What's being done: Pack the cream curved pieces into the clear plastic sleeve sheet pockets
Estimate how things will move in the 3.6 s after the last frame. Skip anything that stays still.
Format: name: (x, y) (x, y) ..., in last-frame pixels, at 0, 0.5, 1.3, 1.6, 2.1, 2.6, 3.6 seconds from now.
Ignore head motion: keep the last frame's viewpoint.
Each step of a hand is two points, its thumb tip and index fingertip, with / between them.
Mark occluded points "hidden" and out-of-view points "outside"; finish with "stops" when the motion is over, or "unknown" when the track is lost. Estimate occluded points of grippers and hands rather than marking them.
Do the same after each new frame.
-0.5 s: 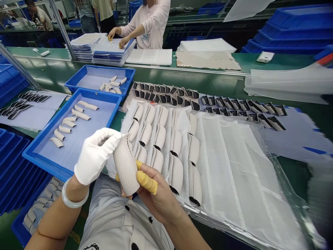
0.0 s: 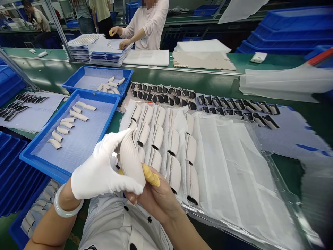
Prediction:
cream curved ribbed piece (paired halves): (132, 160) (128, 168) (127, 162) (127, 157) (131, 151) (131, 149) (146, 162)
left hand: (138, 178)/(130, 129) (127, 139)/(120, 138) (125, 139)/(124, 133) (121, 138)/(123, 134) (138, 176)/(128, 125) (133, 154)/(128, 129) (142, 136)/(134, 142)
right hand: (143, 162)/(128, 176) (128, 173)/(118, 170) (137, 161)/(121, 167) (135, 165)/(123, 158) (137, 161)/(133, 150) (134, 161)/(132, 152) (175, 176)/(160, 166)

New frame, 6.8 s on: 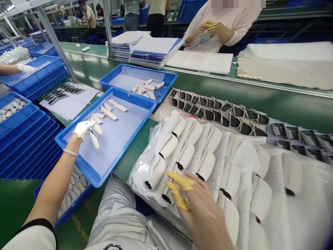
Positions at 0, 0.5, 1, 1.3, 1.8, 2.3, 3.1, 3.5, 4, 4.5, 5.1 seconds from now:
cream curved ribbed piece (paired halves): (94, 138) (167, 184) (174, 196) (206, 198) (230, 235) (228, 244) (219, 249) (208, 240) (205, 230) (215, 248) (188, 224)
left hand: (96, 120)/(96, 125) (162, 147)/(152, 151) (167, 138)/(161, 141) (193, 186)/(168, 135) (179, 164)/(178, 157) (187, 171)/(182, 176) (187, 169)/(186, 182) (192, 182)/(187, 183) (188, 167)/(181, 166) (192, 181)/(190, 180) (172, 158)/(171, 168)
right hand: (171, 186)/(167, 177) (166, 176)/(173, 155) (156, 203)/(155, 168) (185, 205)/(176, 171) (206, 236)/(184, 186) (202, 215)/(167, 211) outside/(169, 199) (199, 208)/(168, 203) outside/(172, 205) (196, 211)/(190, 226) (164, 242)/(177, 243)

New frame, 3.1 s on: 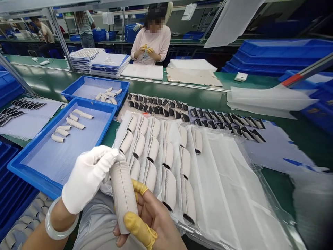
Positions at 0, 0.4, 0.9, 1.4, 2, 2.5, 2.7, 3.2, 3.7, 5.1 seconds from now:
cream curved ribbed piece (paired halves): (124, 194) (123, 194) (116, 185) (119, 193) (112, 187) (116, 190) (114, 183) (119, 178) (122, 172) (130, 186)
left hand: (116, 151)/(120, 161) (127, 160)/(125, 162) (119, 150)/(117, 151) (124, 159)/(123, 159) (114, 147)/(119, 156) unknown
right hand: (123, 205)/(118, 181) (129, 177)/(117, 185) (109, 217)/(115, 184) (124, 180)/(130, 195) (104, 214)/(118, 211) (127, 178)/(130, 210) (123, 182)/(128, 207) (128, 176)/(125, 186) (122, 182)/(118, 164) (134, 183)/(119, 190)

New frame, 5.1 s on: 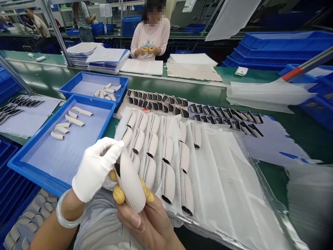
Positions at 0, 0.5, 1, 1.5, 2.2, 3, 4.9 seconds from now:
cream curved ribbed piece (paired halves): (130, 181) (131, 176) (133, 175) (135, 165) (134, 168) (144, 166) (199, 157)
left hand: (123, 142)/(121, 151) (130, 149)/(124, 148) (135, 147)/(125, 149) (131, 150)/(129, 145) (134, 143)/(131, 143) (137, 142)/(130, 148) (82, 122)/(82, 123)
right hand: (135, 178)/(120, 185) (131, 181)/(123, 179) (132, 184)/(129, 173) (147, 172)/(129, 175) (139, 176)/(134, 164) (166, 173)/(159, 178) unknown

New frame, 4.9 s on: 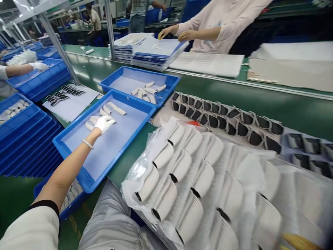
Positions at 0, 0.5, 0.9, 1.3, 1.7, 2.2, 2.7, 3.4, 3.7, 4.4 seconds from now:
cream curved ribbed piece (paired halves): (92, 124) (94, 126) (96, 128) (95, 133) (105, 168) (133, 200) (136, 206) (143, 223) (147, 232) (147, 225)
left hand: (114, 121)/(114, 122) (95, 121)/(92, 120) (97, 123)/(96, 125) (98, 124)/(97, 124) (110, 146)/(108, 145) (132, 176)/(136, 156) (141, 173)/(135, 174) (141, 178)/(147, 184) (148, 186)/(148, 190) (155, 180)/(150, 179)

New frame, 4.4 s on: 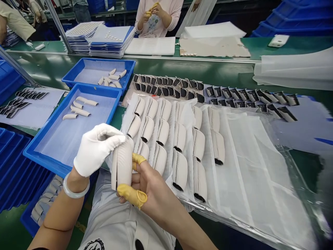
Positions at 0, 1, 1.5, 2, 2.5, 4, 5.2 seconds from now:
cream curved ribbed piece (paired halves): (122, 165) (116, 164) (117, 169) (126, 163) (125, 159) (135, 167) (138, 153)
left hand: (124, 136)/(121, 138) (113, 129)/(117, 137) unknown
right hand: (114, 185)/(117, 160) (109, 189)/(121, 182) (121, 170)/(127, 189) (138, 159)/(131, 172) (125, 171)/(118, 156) (133, 172)/(125, 170) (147, 161)/(133, 157)

